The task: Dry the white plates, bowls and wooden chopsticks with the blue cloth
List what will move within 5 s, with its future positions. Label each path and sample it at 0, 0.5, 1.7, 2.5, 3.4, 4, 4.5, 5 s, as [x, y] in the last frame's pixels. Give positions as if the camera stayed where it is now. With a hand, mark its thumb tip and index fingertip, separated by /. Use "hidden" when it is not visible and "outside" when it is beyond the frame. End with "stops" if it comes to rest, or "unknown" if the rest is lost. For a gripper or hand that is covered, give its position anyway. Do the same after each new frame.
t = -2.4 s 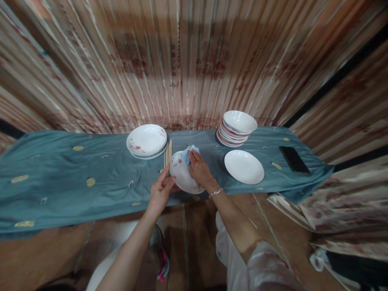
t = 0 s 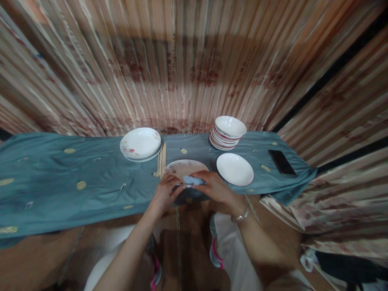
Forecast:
blue cloth: [193, 180] [215, 153] [188, 152] [190, 162] [181, 181] [178, 169] [179, 165] [181, 163]
white floral plate: [187, 172] [184, 164] [176, 164] [175, 166] [177, 166] [186, 161] stops
left hand: [185, 186]/[185, 186] [174, 169]/[174, 175] [162, 165]/[166, 164] [158, 166]/[163, 162] [161, 166]/[166, 160] [173, 165]/[173, 166] unknown
right hand: [192, 185]/[188, 180] [223, 150]/[216, 147] [191, 154]/[191, 143] [193, 162]/[194, 155] [178, 199]/[182, 179] [177, 188]/[168, 178] [176, 183]/[170, 168] [184, 171]/[187, 153]

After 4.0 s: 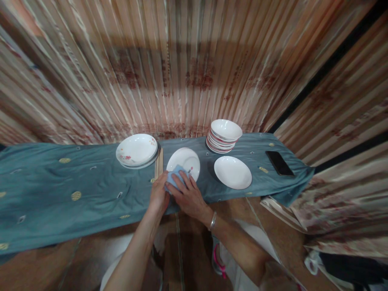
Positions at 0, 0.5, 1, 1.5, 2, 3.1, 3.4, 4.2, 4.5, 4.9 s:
blue cloth: [175, 175] [176, 171] [178, 169] [176, 170] [176, 165] [190, 167] [188, 170] [177, 181] [175, 174] [178, 167]
white floral plate: [183, 167] [184, 168] [184, 169] [181, 172] [184, 175] [181, 175] [176, 176] [175, 173] [180, 171] [182, 174]
right hand: [175, 195]/[165, 185] [173, 189]/[167, 175] [180, 178]/[184, 159] [179, 180]/[179, 162] [181, 173]/[177, 158] [194, 166]/[192, 161] [193, 171]/[191, 165] [177, 193]/[183, 172] [175, 187]/[181, 165] [177, 175]/[184, 157]

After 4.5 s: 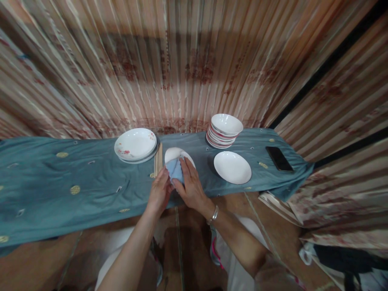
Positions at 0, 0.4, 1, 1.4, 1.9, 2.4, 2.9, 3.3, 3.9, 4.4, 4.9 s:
blue cloth: [175, 168] [178, 161] [185, 160] [184, 164] [181, 172] [175, 173] [179, 166] [184, 164] [187, 178] [172, 182] [175, 168]
left hand: [169, 169]/[170, 166] [175, 173]/[178, 166] [172, 174]/[174, 167] [167, 174]/[168, 170] [170, 173]/[167, 166] [172, 173]/[170, 165] [174, 176]/[172, 166] [173, 176]/[171, 167] [169, 174]/[167, 165] [172, 176]/[169, 166] [175, 178]/[173, 170]
right hand: [174, 181]/[180, 159] [176, 169]/[184, 151] [186, 161]/[187, 151] [186, 168]/[184, 160] [184, 178]/[183, 165] [178, 180]/[179, 163] [181, 171]/[181, 156] [186, 169]/[187, 158] [188, 181]/[188, 170] [176, 189]/[174, 170] [177, 172]/[175, 157]

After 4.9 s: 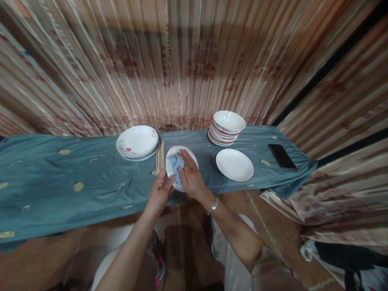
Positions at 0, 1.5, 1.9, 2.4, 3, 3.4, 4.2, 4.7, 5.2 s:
blue cloth: [177, 166] [190, 169] [179, 178] [174, 172] [194, 151] [202, 151] [192, 165] [179, 174] [197, 160]
white floral plate: [182, 168] [175, 170] [176, 169] [183, 164] [192, 170] [192, 169] [175, 169] [172, 166] [181, 156]
left hand: [178, 175]/[175, 167] [170, 172]/[167, 165] [169, 171]/[167, 164] [180, 179]/[177, 166] [191, 184]/[192, 175] [191, 183]/[191, 175] [165, 170]/[162, 163] [164, 169]/[161, 164] [173, 169]/[171, 163]
right hand: [179, 170]/[177, 154] [191, 171]/[192, 161] [180, 184]/[183, 165] [178, 178]/[174, 159] [198, 150]/[191, 143] [204, 148]/[196, 154] [193, 164]/[190, 163] [182, 183]/[180, 164] [198, 167]/[197, 155]

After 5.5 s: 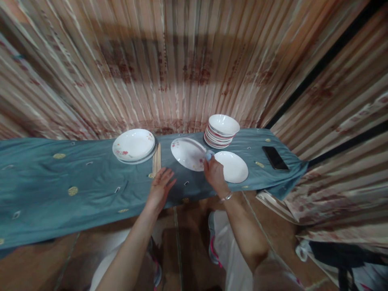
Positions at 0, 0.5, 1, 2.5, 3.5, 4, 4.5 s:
blue cloth: [209, 155] [228, 156] [254, 157] [244, 156] hidden hidden hidden
white floral plate: [190, 154] [203, 162] [232, 162] [230, 166] stops
left hand: [170, 174]/[167, 169] [193, 177]/[189, 169] [222, 175]/[217, 166] [216, 178]/[208, 164] [146, 171]/[139, 165] [143, 169]/[138, 165] [135, 162]/[140, 161]
right hand: [205, 161]/[205, 160] [223, 158]/[223, 169] [250, 160]/[249, 163] [241, 156]/[240, 160] [155, 151]/[160, 156] [149, 150]/[154, 150] unknown

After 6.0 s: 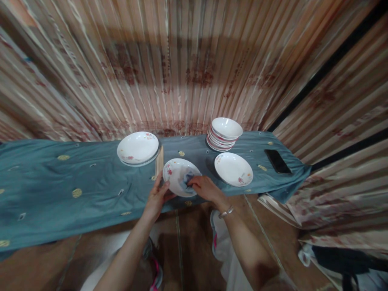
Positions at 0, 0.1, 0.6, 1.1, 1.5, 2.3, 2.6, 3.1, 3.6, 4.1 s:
blue cloth: [189, 179] [186, 184] [172, 175] [190, 161] [195, 171] [183, 194] [178, 177] [183, 171] [190, 188] [180, 192]
left hand: [171, 182]/[163, 172] [171, 181]/[163, 171] [175, 183]/[166, 170] [177, 187]/[168, 171] stops
right hand: [194, 185]/[186, 186] [192, 187]/[184, 191] [176, 181]/[167, 178] [190, 173]/[182, 167] [196, 181]/[192, 182] [180, 194]/[178, 194] [177, 187]/[173, 184] [184, 179]/[180, 173] [190, 190]/[189, 190] [179, 193]/[176, 194]

